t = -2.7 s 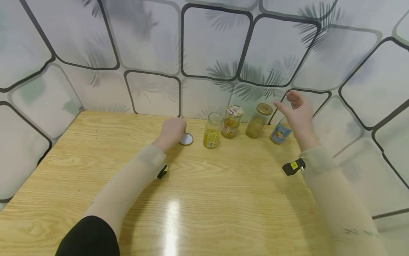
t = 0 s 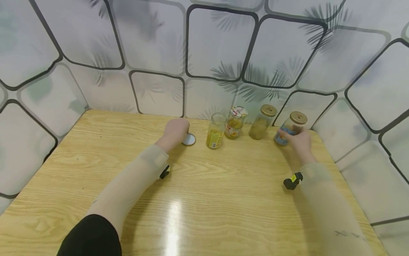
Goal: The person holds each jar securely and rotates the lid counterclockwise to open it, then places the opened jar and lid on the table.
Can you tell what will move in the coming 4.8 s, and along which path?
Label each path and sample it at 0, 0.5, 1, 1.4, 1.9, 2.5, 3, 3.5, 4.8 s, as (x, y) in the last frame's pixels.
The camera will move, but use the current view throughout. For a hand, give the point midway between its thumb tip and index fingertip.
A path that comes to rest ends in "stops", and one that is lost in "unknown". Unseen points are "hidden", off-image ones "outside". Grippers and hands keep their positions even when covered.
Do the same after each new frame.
glass jar with blue label: (288, 130) (288, 130) (289, 130) (289, 130) (289, 130) (288, 130) (288, 130) (291, 130) (301, 111)
gold metal jar lid with white underside: (298, 117) (298, 117) (299, 118) (299, 118) (299, 119) (298, 119) (296, 118) (300, 117) (314, 93)

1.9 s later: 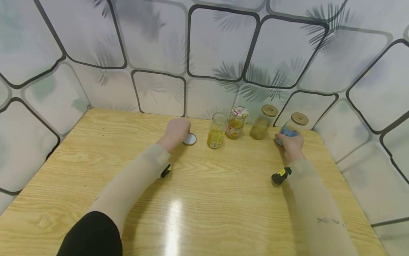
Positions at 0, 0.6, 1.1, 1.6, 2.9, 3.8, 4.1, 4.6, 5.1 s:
glass jar with blue label: (290, 130) (289, 131) (288, 130) (292, 130) (302, 111) (288, 106) (279, 107) (264, 113) (251, 118)
gold metal jar lid with white underside: (300, 119) (299, 119) (297, 118) (301, 117) (315, 93) (301, 86) (292, 86) (275, 92) (262, 97)
right hand: (285, 132) (285, 133) (284, 132) (286, 132) (292, 111) (277, 107) (268, 108) (254, 113) (240, 119)

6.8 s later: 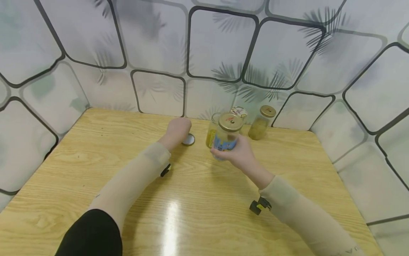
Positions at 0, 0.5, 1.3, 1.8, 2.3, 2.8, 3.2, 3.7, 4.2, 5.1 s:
glass jar with blue label: (225, 139) (222, 144) (222, 146) (221, 148) (221, 150) (221, 155) (221, 154) (221, 153) (220, 154) (223, 157)
gold metal jar lid with white underside: (231, 122) (227, 127) (227, 129) (226, 130) (226, 131) (227, 136) stops
left hand: (184, 131) (185, 131) (187, 123) (206, 112) (236, 127) (238, 141) (237, 139) (236, 140) (229, 145) (228, 146)
right hand: (216, 142) (213, 147) (213, 149) (212, 149) (211, 151) (210, 157) stops

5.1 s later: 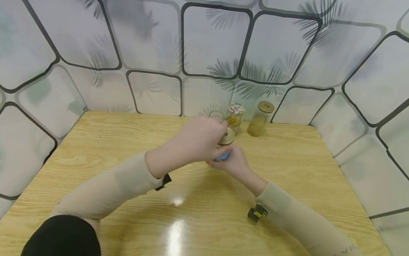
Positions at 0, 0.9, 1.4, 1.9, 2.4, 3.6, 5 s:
glass jar with blue label: (221, 155) (220, 151) (221, 148) stops
gold metal jar lid with white underside: (225, 136) (226, 132) (227, 130) (224, 124) (221, 119) (196, 128) (182, 159)
left hand: (224, 144) (224, 143) (227, 138) (227, 125) (220, 117) (195, 122) (183, 156)

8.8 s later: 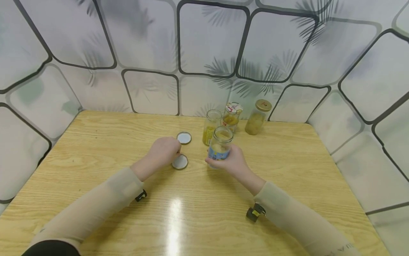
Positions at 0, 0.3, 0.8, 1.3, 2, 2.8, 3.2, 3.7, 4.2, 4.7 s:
glass jar with blue label: (220, 146) (220, 146) (218, 147) (217, 149) (214, 152) stops

